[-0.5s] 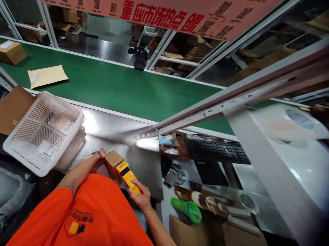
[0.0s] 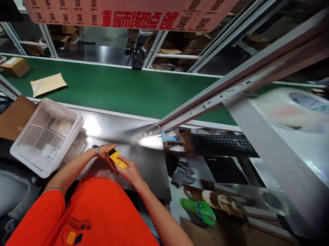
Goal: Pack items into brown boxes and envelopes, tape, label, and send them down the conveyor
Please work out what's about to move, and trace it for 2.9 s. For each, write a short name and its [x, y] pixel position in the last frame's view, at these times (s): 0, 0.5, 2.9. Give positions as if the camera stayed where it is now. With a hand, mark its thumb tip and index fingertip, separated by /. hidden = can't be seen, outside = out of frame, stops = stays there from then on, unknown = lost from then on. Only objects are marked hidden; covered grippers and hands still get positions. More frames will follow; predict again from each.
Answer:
yellow tape dispenser: [116, 160] [132, 180] hidden
small brown cardboard box: [115, 162] [114, 160] [107, 158]
right hand: [115, 165]/[115, 158] [134, 190]/[131, 180] unknown

